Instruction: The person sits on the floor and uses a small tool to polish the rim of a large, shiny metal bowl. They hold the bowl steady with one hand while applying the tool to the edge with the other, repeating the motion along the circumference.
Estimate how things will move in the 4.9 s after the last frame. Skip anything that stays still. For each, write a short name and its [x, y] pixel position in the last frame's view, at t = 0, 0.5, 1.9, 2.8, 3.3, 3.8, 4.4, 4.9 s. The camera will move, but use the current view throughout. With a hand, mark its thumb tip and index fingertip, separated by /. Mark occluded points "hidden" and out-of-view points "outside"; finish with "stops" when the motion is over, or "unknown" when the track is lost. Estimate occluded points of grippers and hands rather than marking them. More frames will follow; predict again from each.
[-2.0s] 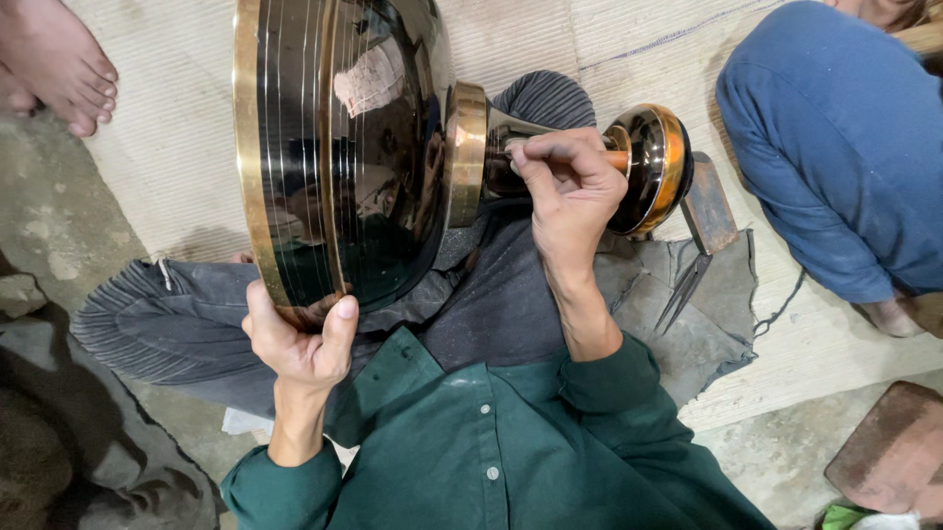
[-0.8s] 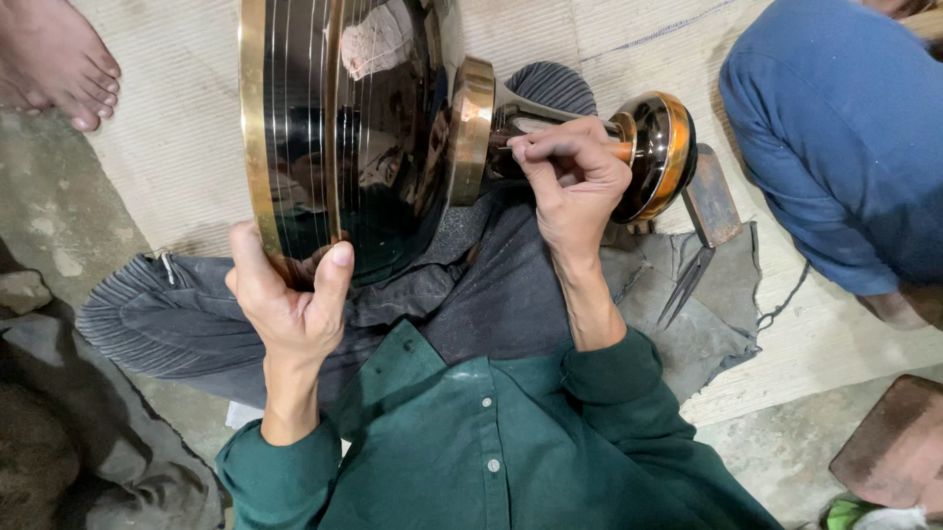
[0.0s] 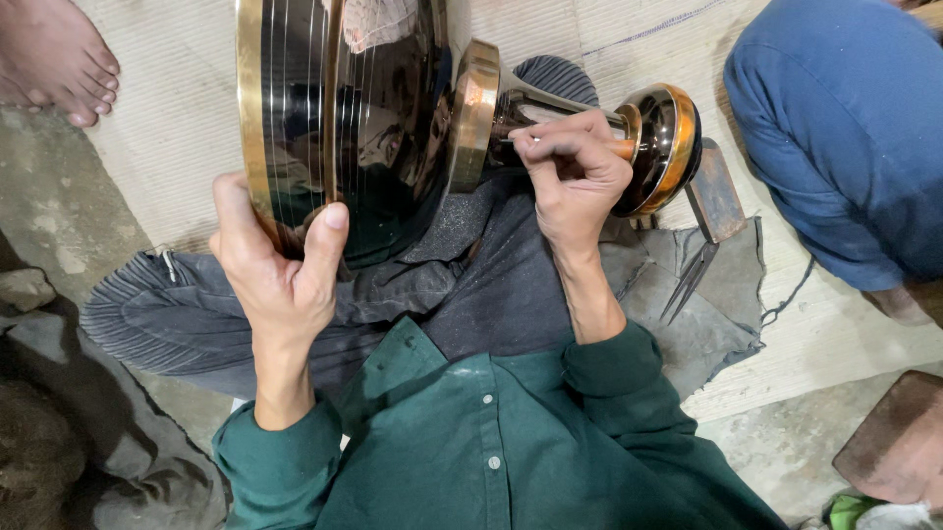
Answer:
orange-handled engraving tool: [581, 144] [581, 147] [785, 188] [597, 141] [572, 125] [575, 126] [577, 130] [578, 134]
left hand: [337, 195]/[291, 200] [339, 179]/[290, 181] [333, 259]/[325, 252] [325, 242]/[298, 214] [333, 269]/[297, 246] [330, 262]/[294, 239] [326, 245]/[293, 232] [323, 227]/[292, 218]
right hand: [520, 137]/[530, 147] [520, 140]/[528, 153] [763, 141]/[752, 138] [550, 140]/[573, 105] [523, 118]/[536, 108] [517, 126]/[538, 132] [518, 129]/[537, 146] [520, 129]/[541, 151]

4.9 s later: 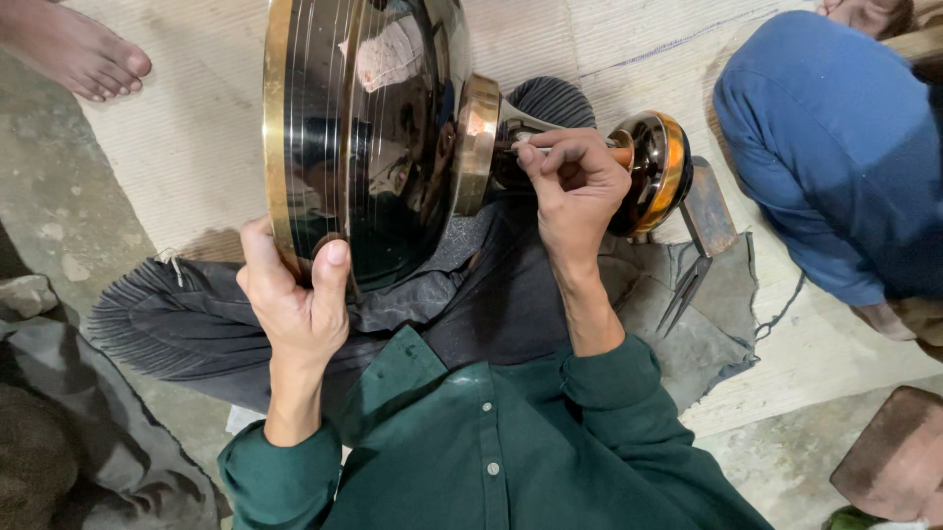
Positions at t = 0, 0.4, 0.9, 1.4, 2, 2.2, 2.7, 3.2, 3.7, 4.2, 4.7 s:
orange-handled engraving tool: [579, 153] [580, 155] [582, 158] [577, 163] [577, 166] [578, 167] [710, 204] [719, 183] [585, 141] [568, 130] [572, 129]
left hand: [339, 236]/[308, 227] [339, 223]/[308, 215] [339, 200]/[302, 187] [334, 183]/[307, 176] [334, 166]/[309, 165] [335, 168]/[306, 168] [338, 255]/[304, 220] [313, 197]/[320, 206] [335, 232]/[298, 204] [341, 245]/[300, 224] [343, 235]/[301, 217]
right hand: [525, 147]/[544, 168] [527, 148]/[543, 172] [526, 152]/[543, 175] [521, 157]/[539, 182] [522, 159]/[542, 184] [521, 161]/[541, 186] [658, 182]/[677, 193] [707, 163]/[672, 178] [544, 133]/[576, 84] [521, 122]/[530, 114] [524, 126]/[536, 129]

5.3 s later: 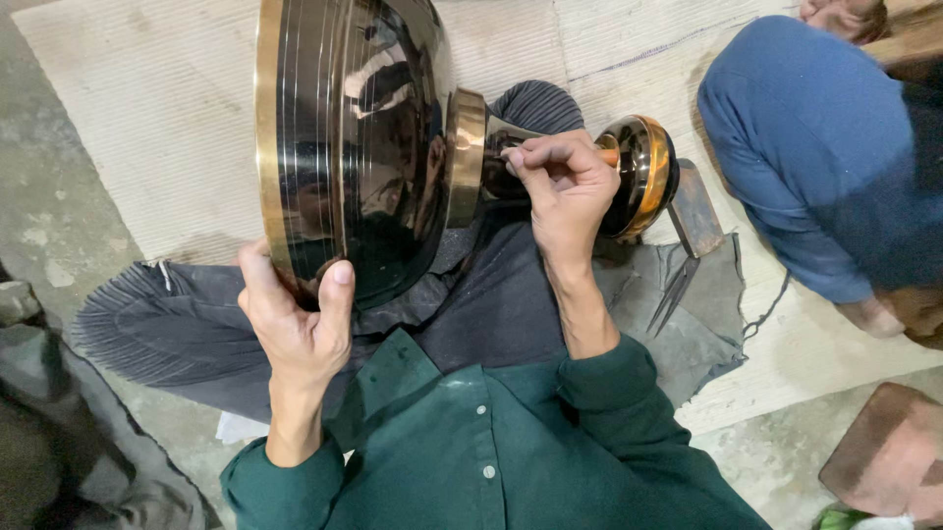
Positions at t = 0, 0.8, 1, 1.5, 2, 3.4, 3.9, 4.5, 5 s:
orange-handled engraving tool: [564, 156] [565, 163] [565, 161] [564, 168] [566, 172] [567, 166] [567, 131] stops
left hand: [343, 257]/[304, 241] [337, 230]/[299, 227] [337, 226]/[299, 219] [332, 214]/[289, 187] [336, 187]/[300, 176] [329, 259]/[303, 264] [329, 201]/[306, 202] [336, 233]/[304, 216] [336, 226]/[302, 214]
right hand: [514, 154]/[524, 160] [513, 159]/[526, 172] [515, 159]/[527, 172] [517, 163]/[526, 180] [515, 164]/[526, 185] [516, 162]/[528, 176] [514, 134]/[530, 138] [508, 136]/[524, 145] [509, 137]/[525, 149]

